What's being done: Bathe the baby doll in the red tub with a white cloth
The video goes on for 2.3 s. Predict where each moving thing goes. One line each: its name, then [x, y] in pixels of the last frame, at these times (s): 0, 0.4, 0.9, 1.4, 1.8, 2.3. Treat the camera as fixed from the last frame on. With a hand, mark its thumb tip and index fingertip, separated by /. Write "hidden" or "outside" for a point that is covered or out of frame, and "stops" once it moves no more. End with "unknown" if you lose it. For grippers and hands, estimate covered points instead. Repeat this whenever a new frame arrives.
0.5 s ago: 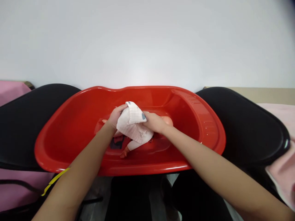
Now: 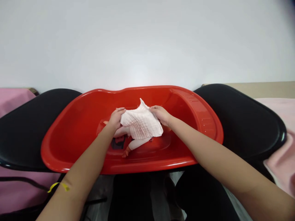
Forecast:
white patterned cloth: [142, 122] [141, 124] [145, 123] [145, 123] [144, 121] [144, 115]
left hand: [127, 110]/[125, 108] [126, 113]/[125, 109] [137, 124]/[137, 119] [136, 122]/[136, 122] [133, 117]/[132, 118] [130, 111]/[131, 111]
right hand: [148, 110]/[147, 111] [153, 115]/[146, 111] [157, 114]/[149, 108] [158, 113]/[152, 111] [159, 111]/[155, 109] [156, 105]/[157, 105]

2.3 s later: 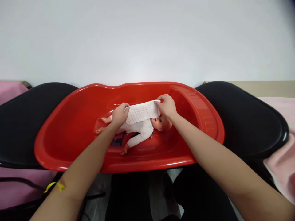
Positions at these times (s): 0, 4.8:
white patterned cloth: [143, 112] [141, 122]
left hand: [129, 108]/[130, 108] [142, 113]/[141, 114]
right hand: [156, 102]/[157, 102] [146, 114]/[143, 112]

